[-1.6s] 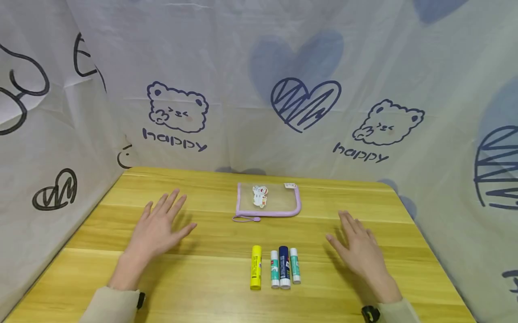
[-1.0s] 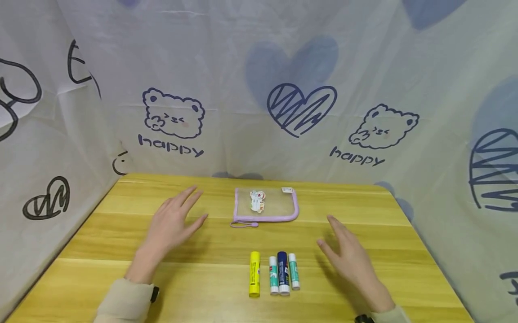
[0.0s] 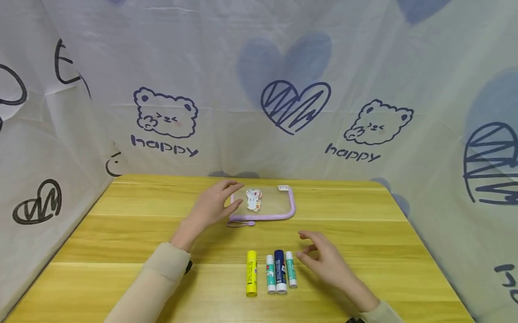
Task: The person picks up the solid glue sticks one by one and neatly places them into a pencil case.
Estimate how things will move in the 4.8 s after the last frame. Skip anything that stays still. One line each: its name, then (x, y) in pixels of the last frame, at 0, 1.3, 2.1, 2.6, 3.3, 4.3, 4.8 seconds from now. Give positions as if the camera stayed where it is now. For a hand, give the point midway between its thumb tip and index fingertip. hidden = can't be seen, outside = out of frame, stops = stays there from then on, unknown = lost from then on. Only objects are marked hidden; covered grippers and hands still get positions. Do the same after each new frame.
teal and white glue stick: (291, 269) (291, 269) (291, 269) (290, 270) (291, 256) (286, 214) (281, 207)
left hand: (242, 192) (260, 212) (260, 215) (260, 215) (259, 207) (257, 199) (256, 196)
right hand: (294, 239) (285, 251) (282, 253) (281, 254) (285, 242) (287, 206) (283, 200)

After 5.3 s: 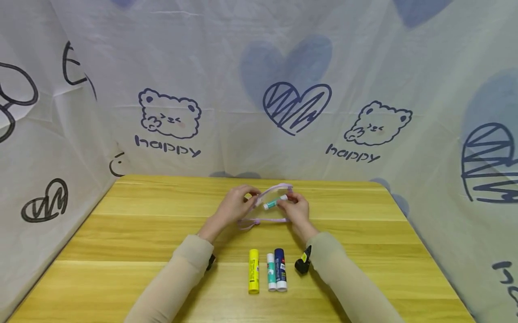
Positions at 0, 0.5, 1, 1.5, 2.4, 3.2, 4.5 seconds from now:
teal and white glue stick: (275, 203) (275, 205) (274, 204) (273, 203) (266, 201) stops
left hand: (257, 194) (258, 194) (266, 188) (257, 190) (253, 194) stops
right hand: (279, 196) (278, 198) (277, 195) (277, 196) (270, 199) (269, 200) (288, 205)

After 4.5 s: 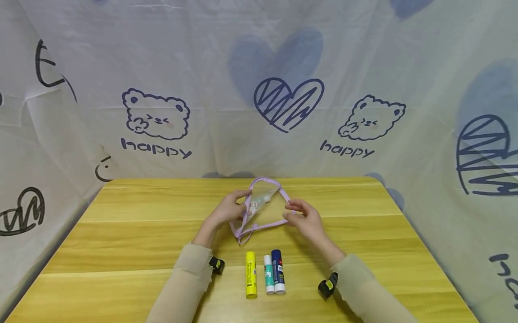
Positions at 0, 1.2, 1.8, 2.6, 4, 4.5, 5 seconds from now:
dark blue glue stick: (278, 271) (278, 271) (278, 271) (278, 270) (281, 257) (279, 236) (274, 222)
right hand: (284, 205) (278, 243) (272, 248) (271, 249) (280, 236) (282, 220) (279, 210)

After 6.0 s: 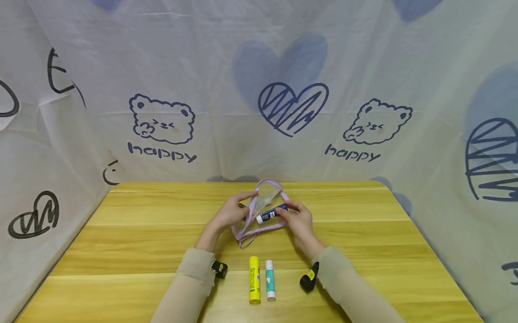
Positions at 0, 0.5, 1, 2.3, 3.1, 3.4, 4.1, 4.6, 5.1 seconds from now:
right hand: (278, 204) (273, 202) (269, 202) (270, 203) (274, 203) (275, 204) (276, 221) (274, 241) (268, 257)

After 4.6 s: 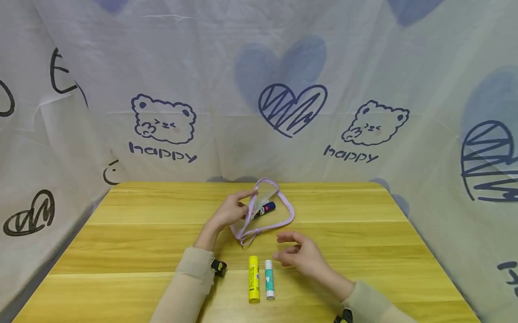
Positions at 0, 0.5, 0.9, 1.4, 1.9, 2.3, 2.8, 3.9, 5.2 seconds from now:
teal and white glue stick: (270, 279) (270, 279) (270, 279) (270, 279) (270, 279) (271, 277) (272, 263) (266, 223) (264, 215)
right hand: (274, 241) (267, 256) (264, 258) (264, 260) (262, 261) (264, 260) (267, 246) (269, 211) (267, 207)

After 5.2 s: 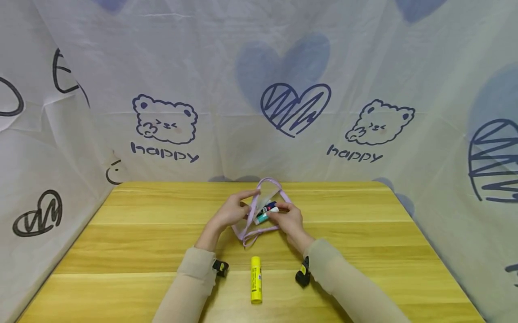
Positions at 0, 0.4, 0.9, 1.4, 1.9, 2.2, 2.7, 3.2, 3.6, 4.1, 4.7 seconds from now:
right hand: (269, 207) (269, 209) (269, 208) (269, 207) (270, 207) (271, 208) (271, 208) (268, 215) (265, 227) (259, 246) (254, 257)

